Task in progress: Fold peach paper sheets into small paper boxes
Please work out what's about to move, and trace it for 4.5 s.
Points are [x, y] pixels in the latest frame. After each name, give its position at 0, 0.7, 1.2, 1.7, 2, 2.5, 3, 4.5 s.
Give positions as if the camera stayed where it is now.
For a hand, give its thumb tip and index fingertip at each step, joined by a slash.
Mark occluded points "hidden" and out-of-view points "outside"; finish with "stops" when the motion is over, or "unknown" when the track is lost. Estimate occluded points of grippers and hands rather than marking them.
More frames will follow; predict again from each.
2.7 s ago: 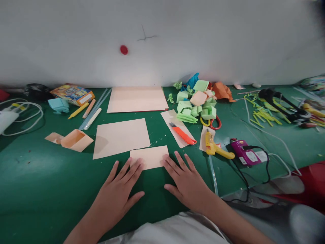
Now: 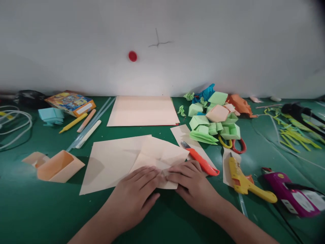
peach origami paper square: [159, 161] [168, 173] [166, 171] [165, 171] [165, 171] [164, 171] [164, 172] [167, 171]
left hand: [159, 192]/[167, 179] [165, 197]/[168, 197] [168, 200]/[176, 195] [169, 200]/[175, 195] [168, 200]/[175, 194] [166, 205]/[172, 199] [160, 212]/[170, 207] [162, 204]/[170, 204]
right hand: [175, 181]/[165, 178] [175, 185]/[179, 190] [172, 176]/[171, 173] [171, 176]/[172, 173] [170, 175]/[172, 173] [170, 175]/[171, 173] [170, 175]/[171, 172] [178, 205]/[168, 203]

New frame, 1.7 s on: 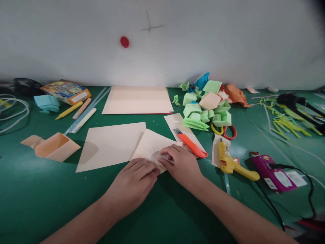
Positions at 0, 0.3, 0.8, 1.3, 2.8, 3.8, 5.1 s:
left hand: [155, 177]/[162, 173] [155, 177]/[162, 172] [153, 180]/[159, 177] [146, 185]/[157, 183] [149, 180]/[157, 180] [147, 181]/[155, 180] [138, 178]/[153, 176]
right hand: [160, 158]/[161, 156] [160, 158]/[162, 156] [159, 158]/[161, 156] [160, 158]/[161, 155] [163, 180]/[154, 179] [178, 166]/[174, 172] [184, 154]/[170, 146]

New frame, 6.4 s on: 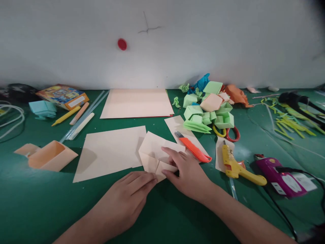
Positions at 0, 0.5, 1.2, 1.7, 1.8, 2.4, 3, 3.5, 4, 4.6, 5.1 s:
peach origami paper square: [159, 158] [160, 159] [160, 159] [160, 159] [160, 159] [160, 159] [160, 158] [160, 158] [159, 170] [161, 174] [160, 179]
left hand: [144, 190]/[160, 182] [143, 192]/[159, 186] [144, 192]/[158, 188] [143, 191]/[161, 182] [143, 191]/[161, 184] [144, 189]/[160, 187] [143, 190]/[161, 185] [141, 191]/[160, 186] [144, 202]/[152, 198] [138, 185]/[151, 181] [136, 179]/[150, 175]
right hand: [167, 170]/[162, 149] [165, 168]/[162, 150] [166, 168]/[160, 154] [165, 167]/[160, 155] [165, 167]/[160, 155] [163, 187]/[159, 186] [181, 174]/[179, 182] [184, 167]/[188, 177] [195, 169]/[174, 166] [190, 183]/[171, 185] [185, 203]/[166, 192]

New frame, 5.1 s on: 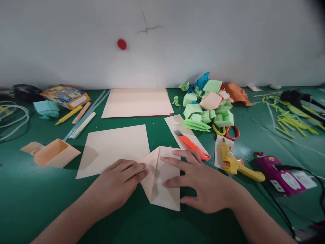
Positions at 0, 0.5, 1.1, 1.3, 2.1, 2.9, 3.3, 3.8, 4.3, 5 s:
peach origami paper square: [159, 176] [158, 175] [156, 172] [157, 170] stops
left hand: [136, 176]/[150, 172] [136, 177]/[150, 172] [146, 182]/[153, 177] [150, 192]/[155, 193] [150, 204]/[164, 200] [150, 210]/[160, 206] [149, 209]/[162, 207] stops
right hand: [183, 199]/[165, 188] [179, 196]/[172, 200] [167, 172]/[169, 176] [168, 172]/[169, 175] [166, 175]/[165, 170] [166, 176]/[165, 172] [165, 175]/[163, 172] [166, 173]/[160, 171] [165, 201]/[161, 202] [185, 172]/[187, 179]

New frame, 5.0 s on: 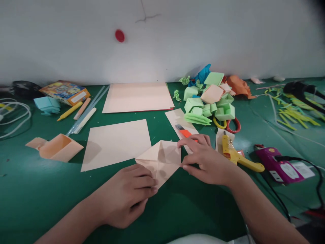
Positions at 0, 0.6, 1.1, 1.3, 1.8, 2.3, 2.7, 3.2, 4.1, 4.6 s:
left hand: [150, 196]/[163, 196] [151, 189]/[147, 186] [141, 174]/[151, 171] [141, 172]/[151, 170] [143, 174]/[151, 171] [145, 174]/[158, 168] [144, 175]/[162, 172] [150, 188]/[166, 179] [150, 192]/[166, 181] [151, 193]/[167, 177]
right hand: [185, 164]/[187, 170] [192, 155]/[174, 151] [180, 167]/[175, 169] [172, 167]/[168, 162] [163, 163]/[161, 146] [160, 163]/[160, 144] [160, 162]/[161, 142] stops

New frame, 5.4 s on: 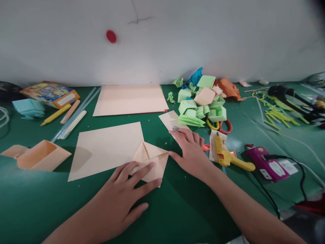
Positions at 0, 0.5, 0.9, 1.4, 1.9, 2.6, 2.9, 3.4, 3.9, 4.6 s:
peach origami paper square: [150, 161] [150, 161] [149, 161] [150, 162] [149, 162] [156, 172] stops
left hand: [144, 197]/[161, 179] [145, 196]/[161, 180] [145, 199]/[161, 182] [145, 196]/[161, 181] [144, 197]/[160, 180] [144, 203]/[160, 201] [145, 201]/[160, 201] [146, 198]/[157, 194] [139, 184]/[148, 181] [153, 197]/[166, 186]
right hand: [172, 151]/[170, 133] [169, 154]/[168, 135] [171, 151]/[164, 139] [178, 161]/[155, 160] [177, 167]/[155, 158] [161, 183]/[151, 160] [162, 181]/[151, 158] [163, 184]/[152, 159] [163, 188]/[152, 157] [163, 178]/[157, 160]

